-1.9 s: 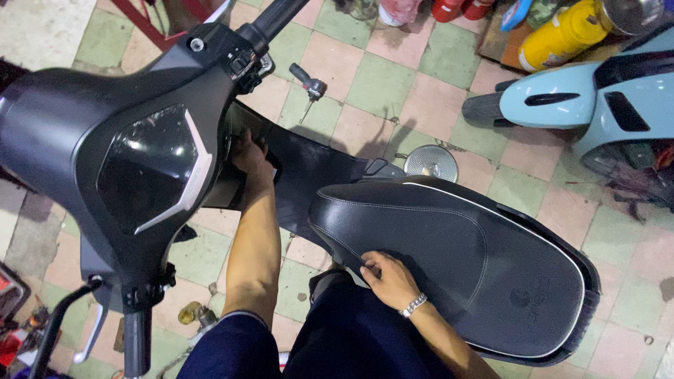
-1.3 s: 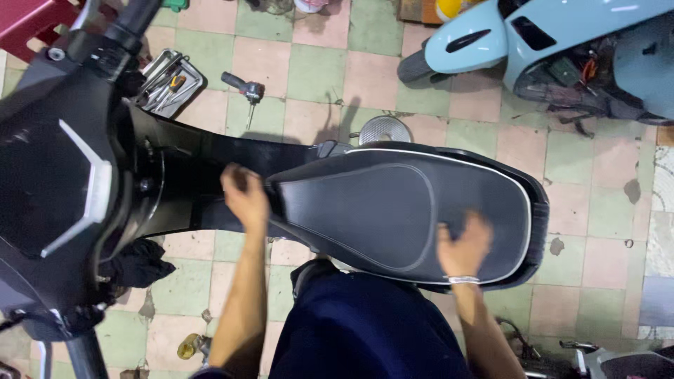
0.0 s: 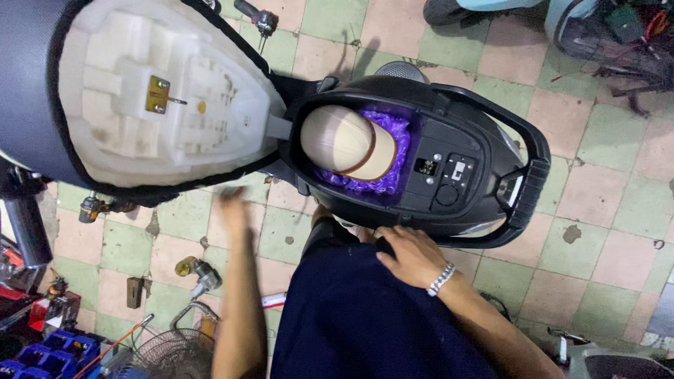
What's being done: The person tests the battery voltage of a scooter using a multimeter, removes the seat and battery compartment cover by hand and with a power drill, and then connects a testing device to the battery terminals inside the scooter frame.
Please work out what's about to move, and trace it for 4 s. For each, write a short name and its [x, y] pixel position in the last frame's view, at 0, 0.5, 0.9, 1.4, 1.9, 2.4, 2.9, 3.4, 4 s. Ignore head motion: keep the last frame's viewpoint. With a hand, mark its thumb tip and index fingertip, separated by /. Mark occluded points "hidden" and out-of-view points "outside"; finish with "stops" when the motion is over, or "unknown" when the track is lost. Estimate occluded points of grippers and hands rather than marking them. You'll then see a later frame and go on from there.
beige cap-style helmet: [345, 142] [343, 136] [335, 138] [355, 218] [333, 246] [253, 205] hidden hidden hidden
black battery charger: hidden hidden hidden [339, 133] [339, 133] [339, 133] [348, 134] [373, 156] [384, 154]
crumpled purple plastic raincoat: [392, 158] [392, 158] [392, 158] [392, 158] [392, 158] [392, 158] [391, 162] [377, 167] [386, 174]
left hand: [244, 184]/[241, 174] [301, 124]/[308, 134] [292, 134]/[306, 134] [295, 197]/[310, 187] [289, 237]/[306, 226] [243, 228]/[248, 217] [248, 168]/[250, 166] [279, 183]/[281, 177] [346, 142]/[340, 152]
right hand: [380, 257]/[382, 229] [372, 173]/[383, 165] [368, 167]/[366, 166] [412, 270]/[407, 262] [389, 234]/[383, 232] [292, 209]/[297, 216] [308, 145]/[308, 111] [359, 158]/[345, 131] [358, 155]/[348, 136]

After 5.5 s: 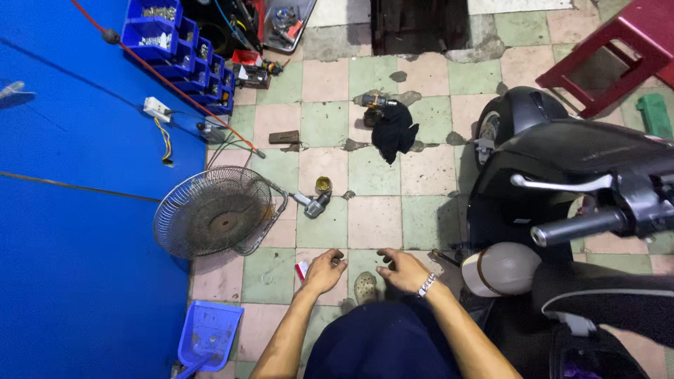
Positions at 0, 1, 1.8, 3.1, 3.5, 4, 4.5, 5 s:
left hand: [346, 262]/[340, 256] [369, 154]/[365, 153] [316, 21]/[317, 25] outside outside outside outside outside
right hand: [378, 268]/[379, 251] [404, 162]/[408, 158] [331, 23]/[341, 22] outside outside outside outside outside

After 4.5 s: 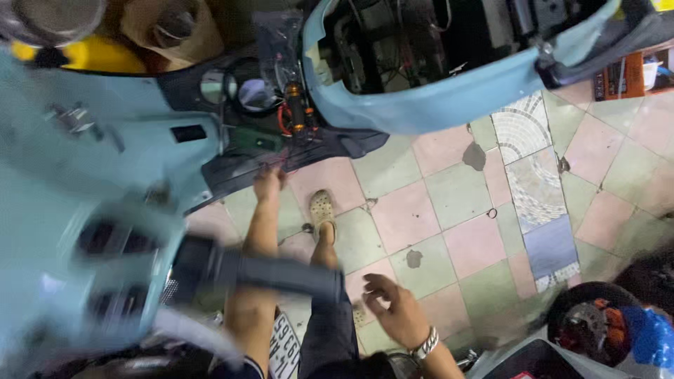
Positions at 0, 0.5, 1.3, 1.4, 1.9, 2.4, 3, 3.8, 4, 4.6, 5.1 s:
green digital multimeter: [256, 141] [250, 145] outside outside outside outside outside outside outside outside outside
left hand: [277, 165]/[285, 172] [267, 145]/[272, 152] outside outside outside outside outside outside outside outside outside
right hand: [371, 299]/[371, 280] [362, 266]/[358, 267] outside outside outside outside outside outside outside outside outside

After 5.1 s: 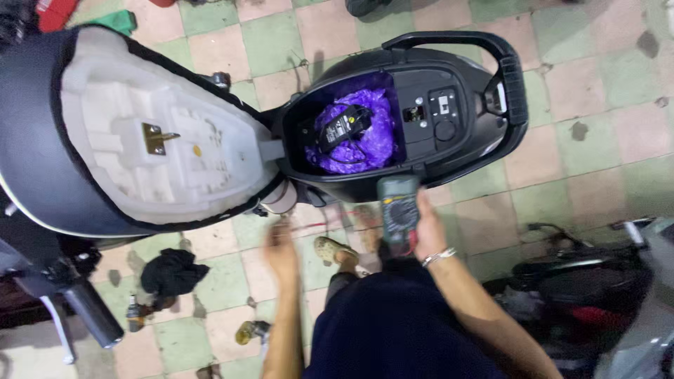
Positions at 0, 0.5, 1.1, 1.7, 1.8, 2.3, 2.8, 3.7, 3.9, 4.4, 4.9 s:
green digital multimeter: [400, 212] [414, 128] [423, 130] [432, 126] stops
red test probe: hidden hidden hidden hidden hidden [502, 135] [506, 106] [461, 101] [464, 94] [463, 105] [464, 108]
black test probe: hidden hidden hidden hidden hidden [497, 142] [497, 101] [449, 97] [449, 92] [442, 81] [439, 87]
left hand: [284, 225]/[283, 220] [390, 181]/[379, 187] [419, 126]/[405, 137] [538, 162]/[505, 166] [543, 156]/[508, 162] [483, 86]/[476, 84] [437, 105]/[435, 100] [440, 106]/[447, 98] [445, 100]/[444, 93] [450, 83]/[439, 84] [444, 89]/[438, 89]
right hand: [422, 192]/[399, 196] [434, 113]/[432, 113] [438, 124]/[440, 123] [494, 163]/[471, 131] [498, 159]/[480, 134] [495, 143]/[494, 133] [490, 100]/[490, 99] [450, 94]/[454, 90] [458, 96]/[464, 92] [459, 104]/[460, 105] [461, 108]/[462, 106]

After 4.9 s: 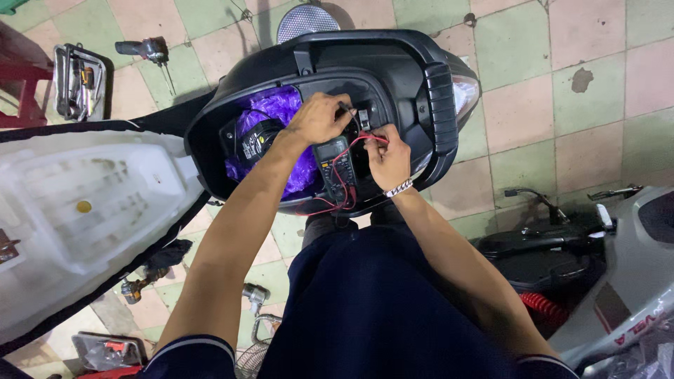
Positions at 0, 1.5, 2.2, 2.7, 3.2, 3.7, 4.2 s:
green digital multimeter: [335, 164] [335, 164] [335, 164] [335, 164] [328, 175] [267, 275] [238, 367]
red test probe: [376, 138] [374, 137] [374, 137] [366, 171] hidden hidden hidden
black test probe: [347, 109] [349, 116] [347, 116] [302, 149] hidden hidden hidden
left hand: [351, 114]/[347, 111] [348, 118]/[350, 114] [348, 119]/[349, 113] [307, 151]/[306, 142] [328, 226]/[327, 224] [286, 302]/[242, 282] [255, 373]/[253, 355]
right hand: [371, 137]/[374, 135] [367, 133]/[372, 130] [367, 132]/[372, 131] [363, 169]/[373, 169] [331, 177]/[339, 168] [281, 270]/[272, 254] [249, 370]/[239, 346]

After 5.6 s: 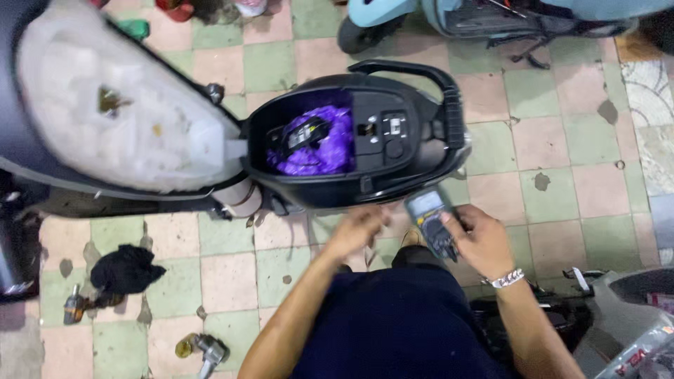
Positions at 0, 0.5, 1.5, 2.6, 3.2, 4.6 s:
green digital multimeter: [434, 221] [623, 175] hidden outside outside hidden
left hand: [388, 217]/[389, 225] [525, 170]/[510, 170] [487, 32]/[462, 38] [546, 111]/[538, 115] [543, 113]/[537, 114] [425, 32]/[420, 38]
right hand: [437, 219]/[445, 216] [598, 182]/[584, 187] [555, 53]/[548, 61] [599, 78]/[583, 81] [571, 78]/[558, 79] [407, 13]/[401, 20]

